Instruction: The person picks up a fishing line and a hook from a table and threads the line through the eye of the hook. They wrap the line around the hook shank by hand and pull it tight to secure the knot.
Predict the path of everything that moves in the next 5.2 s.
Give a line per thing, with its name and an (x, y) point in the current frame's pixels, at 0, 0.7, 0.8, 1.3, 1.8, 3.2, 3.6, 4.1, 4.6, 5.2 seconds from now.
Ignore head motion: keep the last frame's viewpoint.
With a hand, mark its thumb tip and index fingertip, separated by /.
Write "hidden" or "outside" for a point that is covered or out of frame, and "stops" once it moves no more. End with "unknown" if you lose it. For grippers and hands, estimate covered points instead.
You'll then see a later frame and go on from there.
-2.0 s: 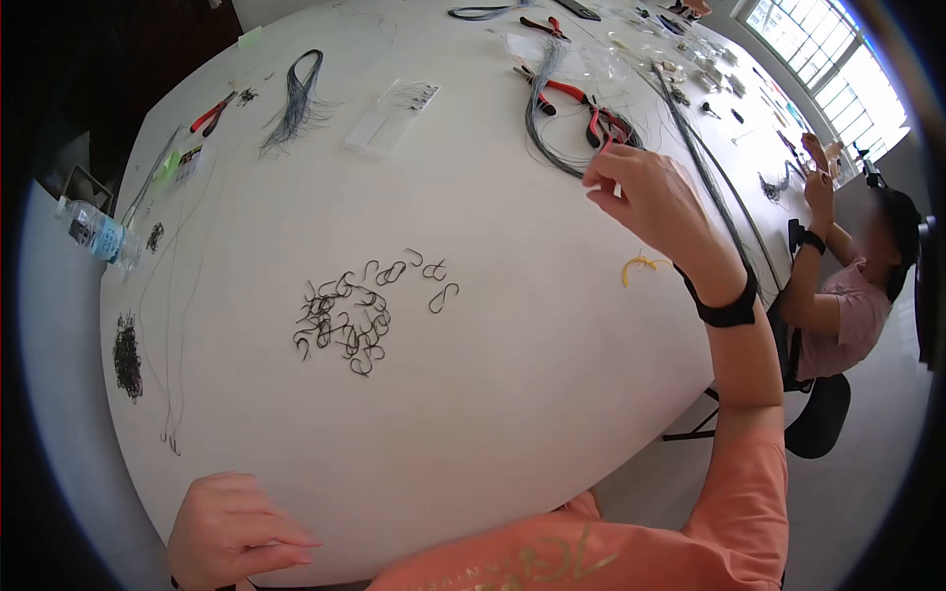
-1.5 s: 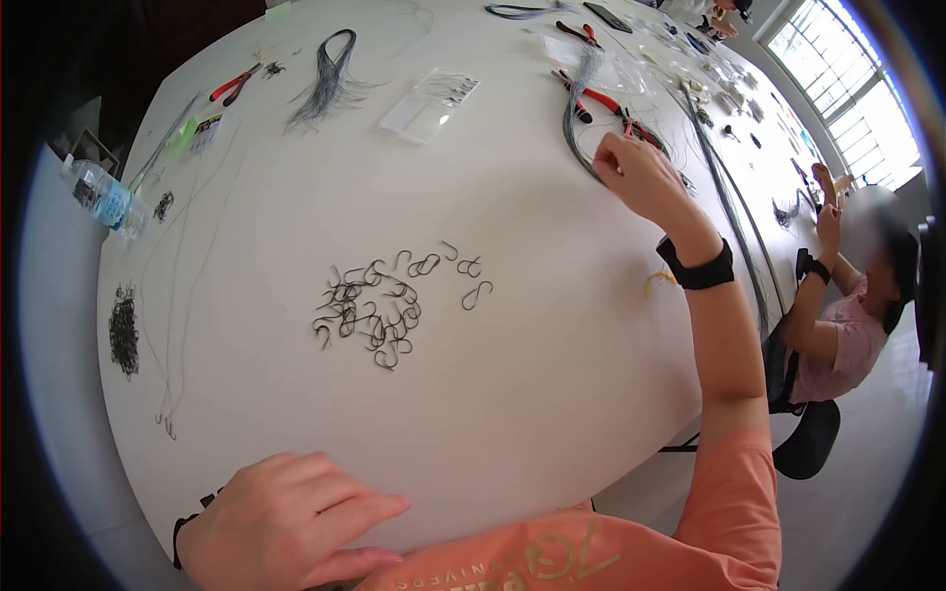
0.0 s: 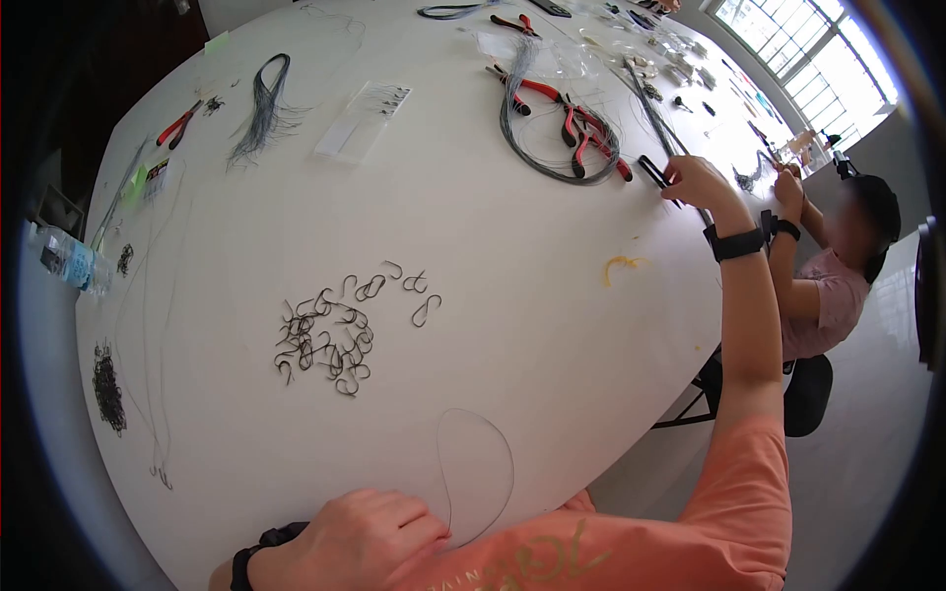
thin gray fishing line: (480, 418) (480, 416) (479, 414) (476, 413) (475, 412) (460, 415) (457, 418) (454, 477) (412, 420) (410, 405)
red and black pliers: (517, 86) (517, 86) (517, 86) (506, 79) (516, 86) (573, 276) (549, 286) stops
looped bundle of gray lines: (506, 126) (506, 126) (506, 126) (506, 126) (544, 134) (562, 119) stops
left hand: (438, 546)/(431, 539) (435, 542)/(431, 534) (432, 537)/(428, 530) (432, 536)/(424, 527) (422, 537)/(436, 523) (415, 533)/(416, 529) (426, 533)/(413, 532) (344, 573)/(331, 561) (321, 504)/(299, 497) (382, 514)/(361, 516)
right hand: (664, 198)/(668, 181) (569, 102)/(571, 99) (560, 94)/(559, 87) (495, 99)/(525, 101) (541, 98)/(557, 105) (606, 321)/(607, 315) (538, 384)/(513, 334) (576, 376)/(571, 365) (646, 249)/(646, 232) (436, 493)/(398, 479)

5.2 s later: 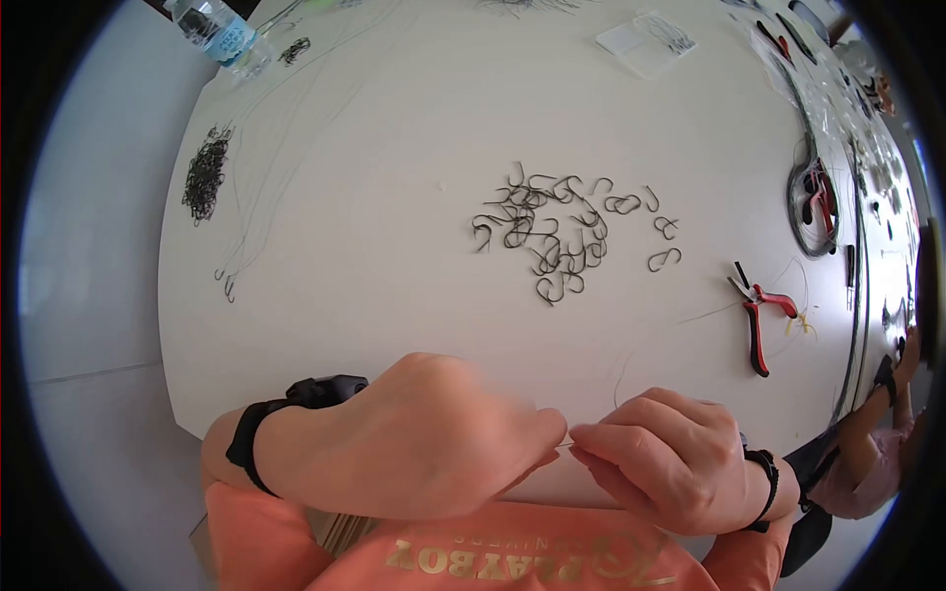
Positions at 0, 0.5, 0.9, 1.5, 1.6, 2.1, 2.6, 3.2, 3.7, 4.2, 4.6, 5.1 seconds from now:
thin gray fishing line: (636, 352) (616, 362) (720, 338) (713, 342) (709, 340) (704, 344) (703, 343) (708, 353) (716, 350) (649, 393) (672, 380) (678, 375)
left hand: (520, 452)/(502, 448) (458, 276)/(459, 246) (540, 396)/(561, 377) (561, 457)/(569, 433) (559, 449)/(566, 427) (564, 443)/(587, 411) (565, 439)/(570, 434) (566, 430)/(558, 427) (564, 440)/(567, 438) (555, 451)/(555, 445) stops
right hand: (594, 454)/(585, 428) (650, 377)/(665, 376) (624, 404)/(636, 398) (602, 438)/(622, 412) (614, 440)/(635, 410) (628, 425)/(629, 427) (627, 434)/(647, 445) (592, 467)/(606, 436) (613, 439)/(633, 440) (649, 405)/(664, 393) (693, 264)/(694, 249) (688, 269)/(695, 263)

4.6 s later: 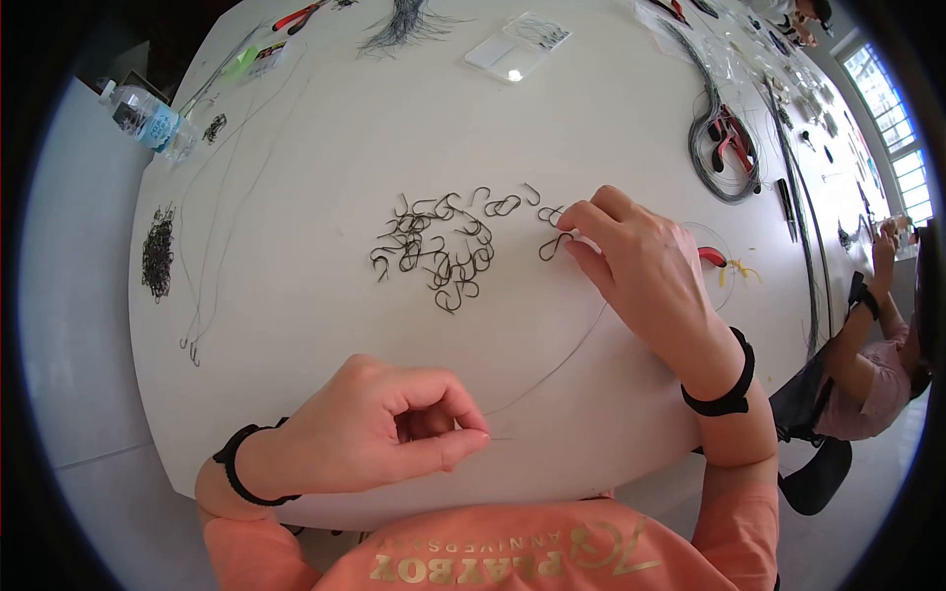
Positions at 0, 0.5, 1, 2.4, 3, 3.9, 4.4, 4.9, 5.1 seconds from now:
thin gray fishing line: (569, 356) (565, 350) (559, 361) (537, 387) (534, 427) (632, 331) (652, 348) (624, 368) (621, 365)
black fishing hook: (566, 238) (573, 250) (578, 280) (565, 395) (543, 395) hidden hidden hidden hidden
left hand: (471, 445)/(471, 440) (457, 442)/(456, 439) (446, 414)/(436, 414) (477, 432)/(471, 435) (476, 437)/(476, 436) (517, 444)/(517, 435) (583, 531)/(566, 496) (597, 473)/(583, 474) (583, 473)/(573, 477)
right hand: (583, 243)/(578, 228) (581, 249)/(585, 242) (597, 269)/(600, 256) (580, 382)/(592, 356) (559, 391)/(576, 374) (441, 561)/(440, 565) (467, 529)/(464, 530) outside outside

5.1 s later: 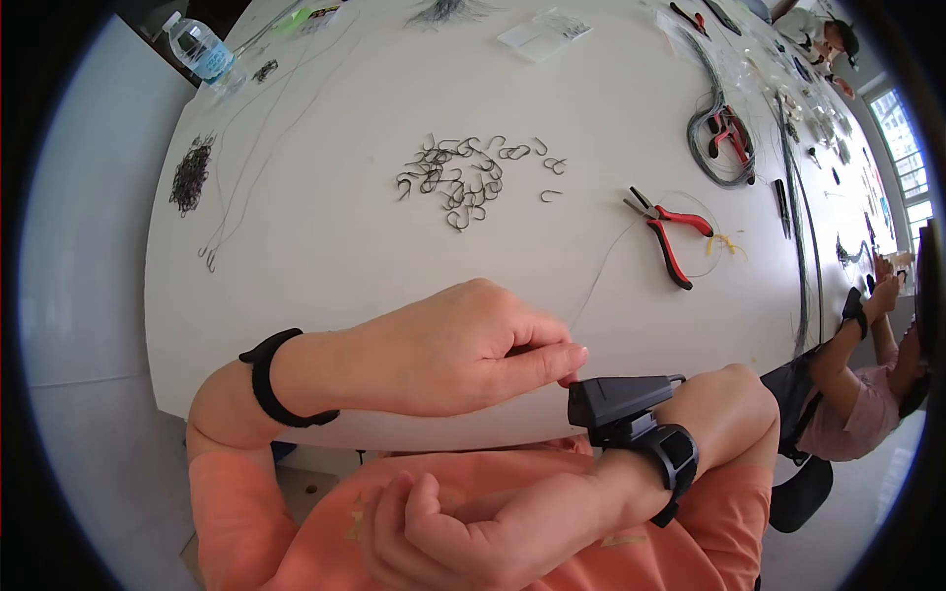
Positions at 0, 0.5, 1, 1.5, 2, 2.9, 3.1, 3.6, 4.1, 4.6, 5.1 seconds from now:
thin gray fishing line: (602, 266) (409, 267) (443, 273) (457, 255) (463, 256) (473, 288) (470, 271) (470, 267) (483, 216) (483, 204) (482, 201)
black fishing hook: hidden hidden hidden hidden hidden (537, 389) (533, 380) (532, 364) (522, 270) (501, 223) (479, 225)
left hand: (563, 363)/(554, 381) (193, 66)/(178, 289) (277, 40)/(248, 223) (315, 13)/(293, 117) (355, 47)/(351, 148) (467, 419)/(477, 444) (468, 430)/(476, 428) (481, 421)/(487, 435) (479, 340)/(466, 340) (455, 238)/(466, 253) (459, 214)/(467, 232)
right hand: (414, 489)/(416, 492) (425, 500)/(435, 492) (420, 456)/(431, 455) (423, 403)/(429, 393) (435, 418)/(441, 409) (574, 395)/(553, 376) (581, 383)/(562, 365) (571, 362)/(556, 352) (561, 263)/(569, 253) (524, 223)/(526, 214) (506, 227)/(517, 216)

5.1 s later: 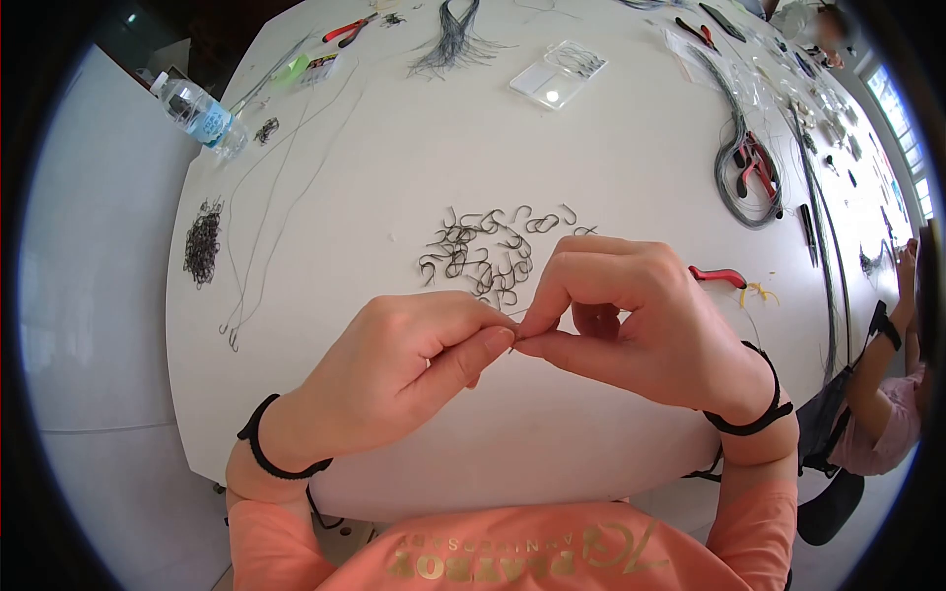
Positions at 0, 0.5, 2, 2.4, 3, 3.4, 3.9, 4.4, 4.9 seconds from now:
thin gray fishing line: (517, 312) (515, 313) (526, 304) (532, 301) (538, 300) (539, 300) (544, 300) (544, 304) (538, 310)
black fishing hook: (516, 343) (520, 339) (545, 372) (531, 383) (530, 389) (550, 380) (547, 372) (549, 364) (560, 332)
left hand: (495, 332)/(502, 344) (500, 337)/(502, 349) (507, 349)/(516, 358) (506, 357)/(519, 361) (510, 361)/(534, 356) (507, 354)/(534, 347) (513, 347)/(517, 347) (512, 359)/(517, 349) (508, 336)/(504, 336)
right hand: (545, 343)/(557, 332) (548, 338)/(545, 338) (582, 361)/(579, 355) (570, 373)/(563, 364) (584, 384)/(575, 377) (598, 374)/(597, 367) (598, 366)/(599, 361) (599, 358)/(606, 354) (627, 323)/(601, 313)

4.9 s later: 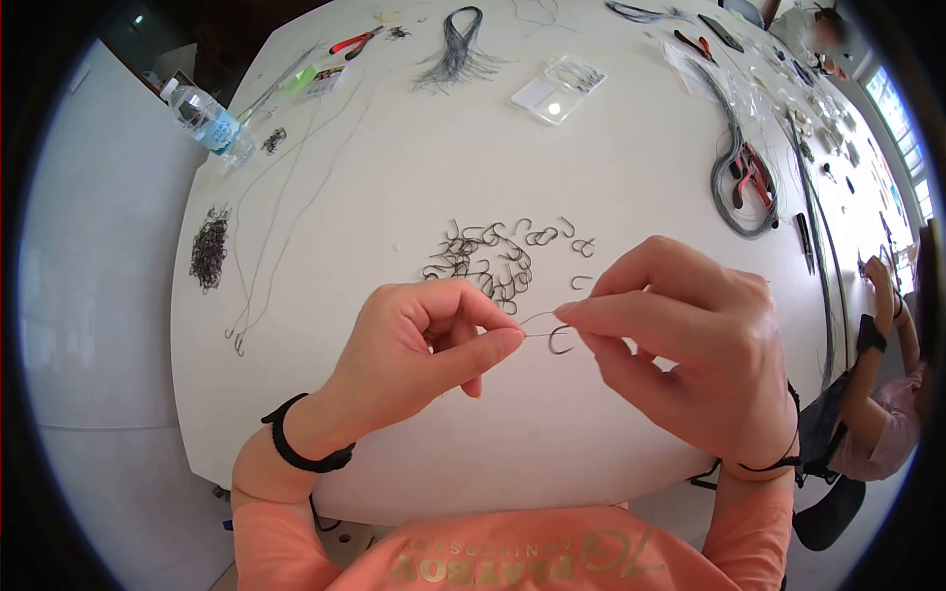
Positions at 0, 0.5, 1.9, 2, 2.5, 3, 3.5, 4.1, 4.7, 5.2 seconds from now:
thin gray fishing line: (535, 318) (518, 316) (543, 319) (542, 319) (526, 329) (523, 322) (521, 327) (511, 337) stops
black fishing hook: (556, 338) (512, 334) (521, 327) (520, 327) (523, 336) (517, 334) (521, 325) stops
left hand: (507, 342)/(503, 343) (518, 329)/(512, 335) (506, 317)/(506, 323) (504, 317)/(504, 323) (510, 327)/(507, 330) (499, 327)/(513, 323) (502, 334)/(506, 325) (499, 327)/(502, 321) (508, 319)/(512, 318) (491, 296)/(509, 318)
right hand: (619, 330)/(593, 320) (559, 332)/(549, 319) (566, 328)/(559, 308) (562, 329)/(560, 308) (559, 334)/(567, 330) (578, 351)/(578, 343) (568, 336)/(579, 337) (558, 328)/(570, 325) (559, 321)/(560, 323) (562, 326)/(561, 325)

